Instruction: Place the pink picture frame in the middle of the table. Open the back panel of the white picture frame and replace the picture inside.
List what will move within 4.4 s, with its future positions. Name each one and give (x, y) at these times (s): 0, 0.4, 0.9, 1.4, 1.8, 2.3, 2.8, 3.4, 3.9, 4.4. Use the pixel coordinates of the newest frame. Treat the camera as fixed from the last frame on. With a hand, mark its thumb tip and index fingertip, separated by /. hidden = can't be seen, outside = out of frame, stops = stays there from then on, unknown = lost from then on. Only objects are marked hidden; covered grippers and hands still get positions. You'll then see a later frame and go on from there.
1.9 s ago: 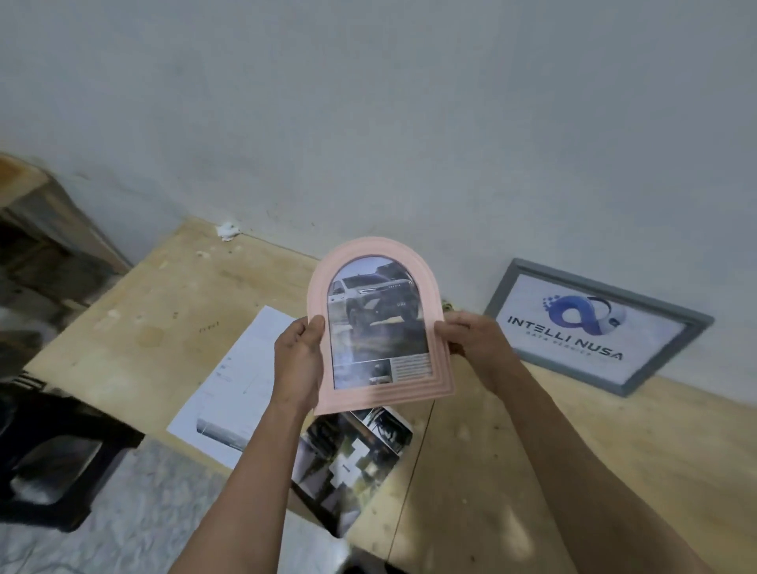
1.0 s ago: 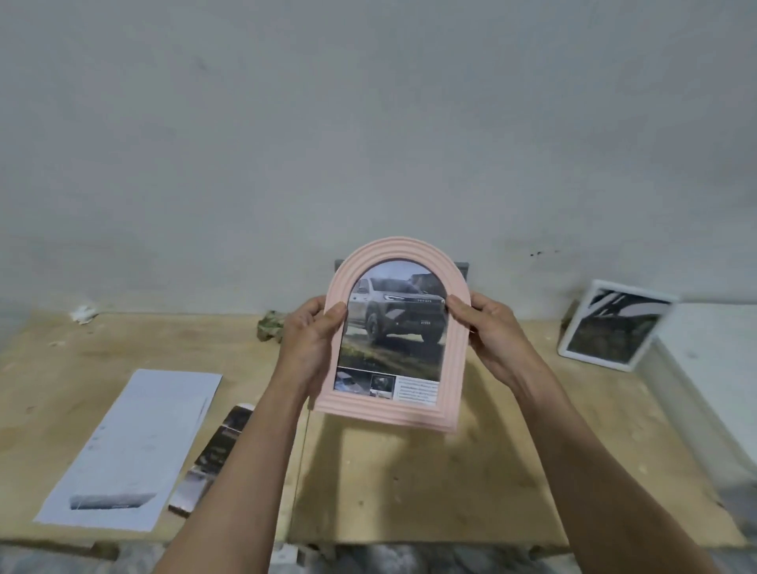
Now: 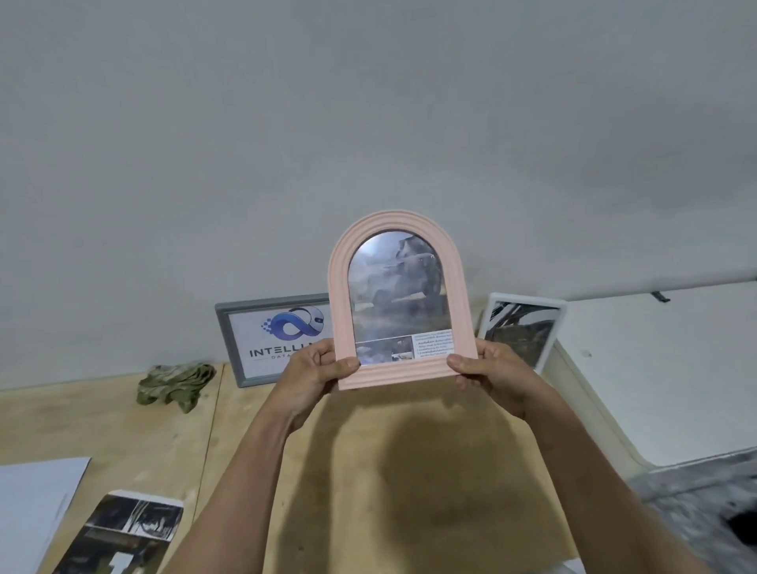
pink arched picture frame: (400, 299) (406, 306) (435, 314) (429, 314) stops
white picture frame: (522, 331) (522, 331) (522, 331) (522, 331) (522, 331) (522, 331) (522, 331) (522, 331) (517, 335) (485, 367)
left hand: (357, 366)/(358, 351) (358, 363)/(358, 348) (395, 346)/(395, 332) (391, 330)/(392, 323) (392, 336)/(391, 333) (393, 336)/(390, 333) (347, 339)/(343, 337) (412, 317)/(417, 323) (495, 301)/(496, 300) (450, 335)/(457, 345)
right hand: (447, 363)/(437, 351) (453, 350)/(447, 340) (468, 337)/(470, 328) (455, 338)/(454, 331) (455, 333)/(457, 333) (455, 336)/(459, 335) (414, 350)/(419, 330) (462, 331)/(465, 320) (560, 322)/(562, 310) (481, 368)/(481, 369)

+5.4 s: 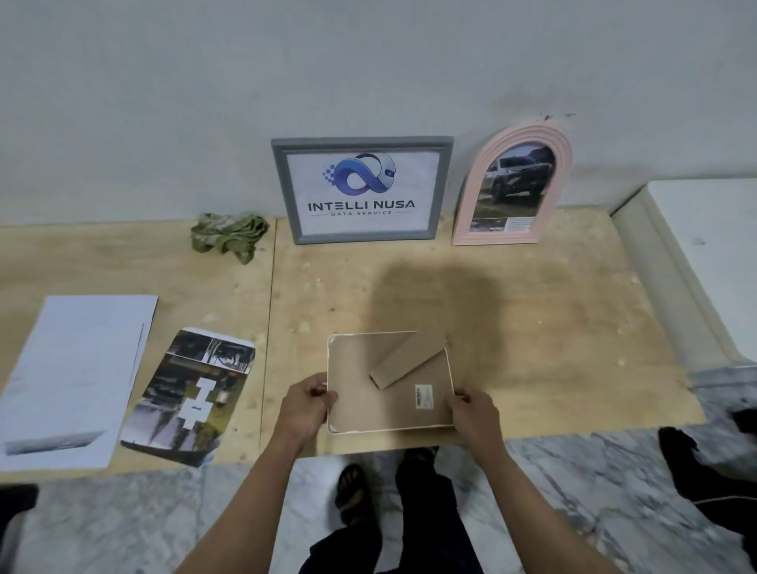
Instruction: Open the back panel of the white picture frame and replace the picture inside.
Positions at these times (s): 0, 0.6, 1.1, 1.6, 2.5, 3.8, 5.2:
white picture frame: (390, 382) (385, 380) (388, 384) (384, 388) (383, 392) (385, 388) (411, 384)
brown back panel with stand: (390, 382) (384, 380) (387, 385) (383, 388) (381, 389) (353, 389) (530, 383)
left hand: (330, 399)/(340, 382) (341, 352)/(337, 358) (342, 344)/(336, 351) (336, 345)/(324, 351) (339, 359)/(334, 361) (291, 377)/(291, 365) (489, 375)/(480, 352)
right hand: (452, 397)/(442, 394) (422, 423)/(449, 376) (437, 421)/(452, 374) (427, 424)/(449, 372) (421, 425)/(446, 378) (421, 422)/(439, 374) (613, 395)/(605, 383)

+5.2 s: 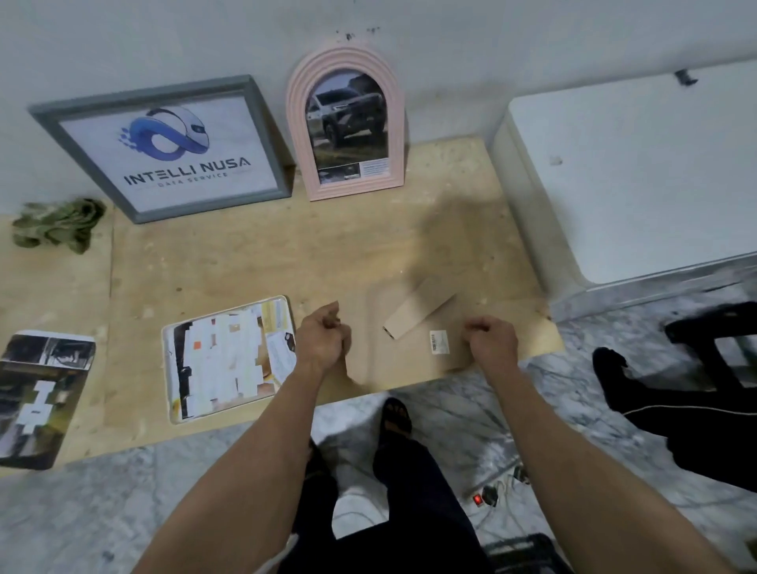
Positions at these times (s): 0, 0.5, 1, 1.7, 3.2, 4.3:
white picture frame: (229, 359) (229, 359) (225, 359) (242, 356) (275, 358) (275, 358)
brown back panel with stand: (408, 333) (428, 328) stops
picture with white patched back: (229, 359) (229, 359) (200, 361) (205, 359) outside outside
dark car brochure picture: (38, 400) (38, 400) (38, 400) (38, 400) (38, 400) (15, 412)
left hand: (341, 334)/(336, 311) (231, 343)/(236, 331) (189, 359)/(171, 349) (184, 353)/(173, 353) outside outside
right hand: (468, 336)/(464, 325) (353, 321)/(351, 316) (272, 357)/(281, 339) (273, 363)/(286, 339) outside (52, 378)/(59, 353)

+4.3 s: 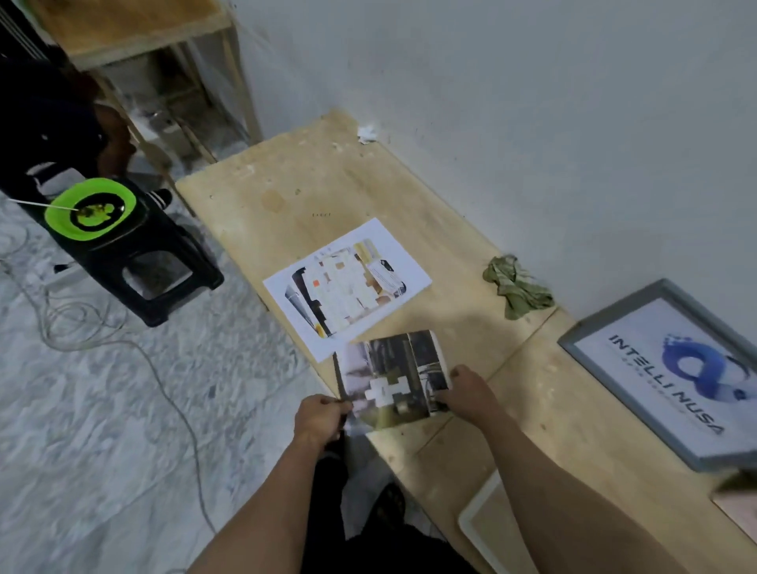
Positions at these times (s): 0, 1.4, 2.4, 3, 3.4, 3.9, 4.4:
white picture frame: (497, 529) (497, 529) (497, 529) (497, 529) (497, 529) (521, 532) (543, 552)
dark car brochure picture: (392, 381) (561, 573) (551, 555) (553, 556) (557, 560) (560, 563) (567, 567)
left hand: (349, 407)/(343, 415) (500, 514)/(510, 518) (531, 515)/(534, 470) (540, 516)/(542, 475) (541, 514)/(540, 483) (495, 490)/(506, 499) (577, 526)/(583, 516)
right hand: (433, 394)/(451, 384) outside outside/(621, 561) (589, 573)/(617, 553) (590, 572)/(613, 556) outside outside

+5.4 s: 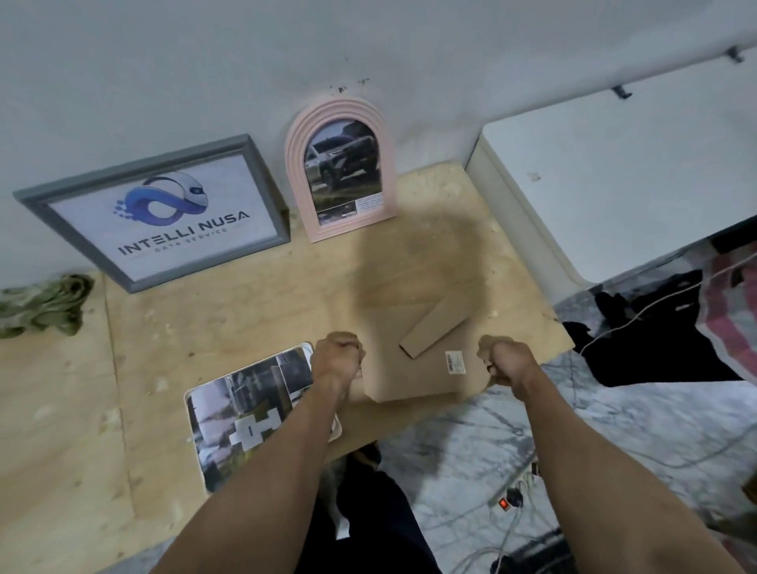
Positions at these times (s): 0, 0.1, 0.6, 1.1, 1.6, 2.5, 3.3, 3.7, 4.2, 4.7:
white picture frame: (258, 417) (258, 417) (258, 417) (258, 417) (264, 412) (244, 404) (188, 394) (176, 382) (168, 382) (177, 414)
brown back panel with stand: (420, 349) (402, 345) (265, 422) (258, 423) (261, 415) (237, 405) (179, 401) (167, 389) (158, 390) (166, 423)
left hand: (353, 357)/(365, 351) (333, 357)/(344, 347) (191, 459)/(196, 446) (181, 467)/(188, 466) (197, 446)/(203, 443) (189, 459)/(182, 430) (129, 469)/(125, 439) (100, 454)/(105, 428) (87, 447)/(94, 424) (50, 436)/(77, 435)
right hand: (485, 352)/(480, 355) (469, 355)/(462, 350) (334, 404)/(333, 404) (330, 404)/(325, 406) (324, 394)/(315, 387) (284, 381)/(295, 383) (248, 377)/(239, 372) (239, 366)/(232, 362) (233, 372)/(234, 359) (239, 349)/(224, 335)

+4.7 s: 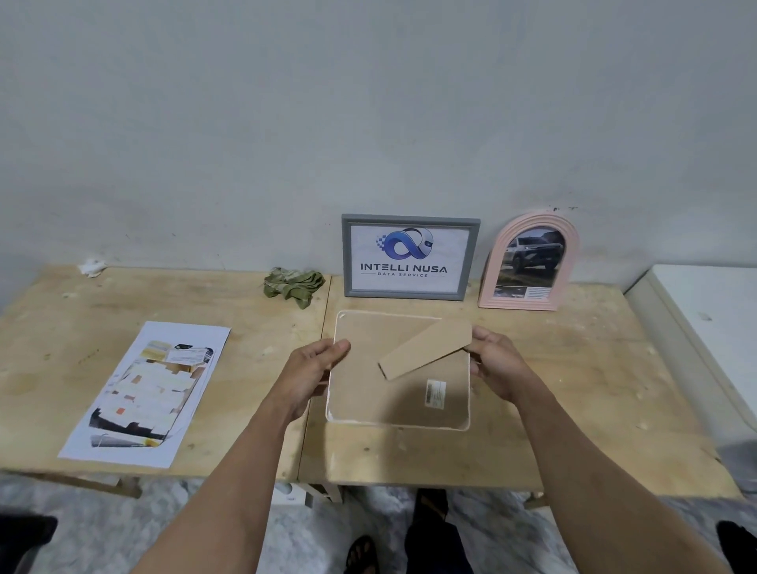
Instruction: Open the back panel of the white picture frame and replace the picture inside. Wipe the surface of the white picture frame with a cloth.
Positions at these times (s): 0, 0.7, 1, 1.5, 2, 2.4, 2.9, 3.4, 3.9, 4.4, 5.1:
white picture frame: (400, 370) (391, 379) (385, 385) (375, 369) (307, 288) (299, 274) (242, 315) (260, 338) (329, 384) (317, 362) (263, 273)
brown back panel with stand: (400, 370) (391, 379) (385, 385) (375, 369) hidden hidden hidden hidden hidden hidden hidden
dark car brochure picture: hidden hidden hidden hidden hidden (300, 274) (242, 316) (261, 339) (329, 385) (317, 360) (260, 266)
green cloth: (293, 285) (293, 285) (293, 285) (293, 285) (293, 285) (291, 284) (288, 283) (302, 287) (388, 346) (341, 405) (254, 342)
left hand: (349, 342)/(355, 351) (357, 330)/(352, 328) (352, 333)/(346, 332) (339, 322)/(334, 321) (303, 283)/(310, 290) (264, 292)/(273, 286) (204, 325)/(213, 320) (226, 345)/(235, 337) (295, 381)/(306, 376) (280, 362)/(290, 358) (204, 291)/(221, 285)
right hand: (455, 344)/(446, 332) (439, 329)/(431, 328) (420, 330)/(416, 333) (418, 319)/(414, 316) (314, 320)/(304, 300) (354, 250)/(350, 285) (294, 280)/(294, 267) (308, 280)/(303, 281) (378, 334)/(374, 329) (369, 416)/(340, 408) (268, 359)/(211, 350)

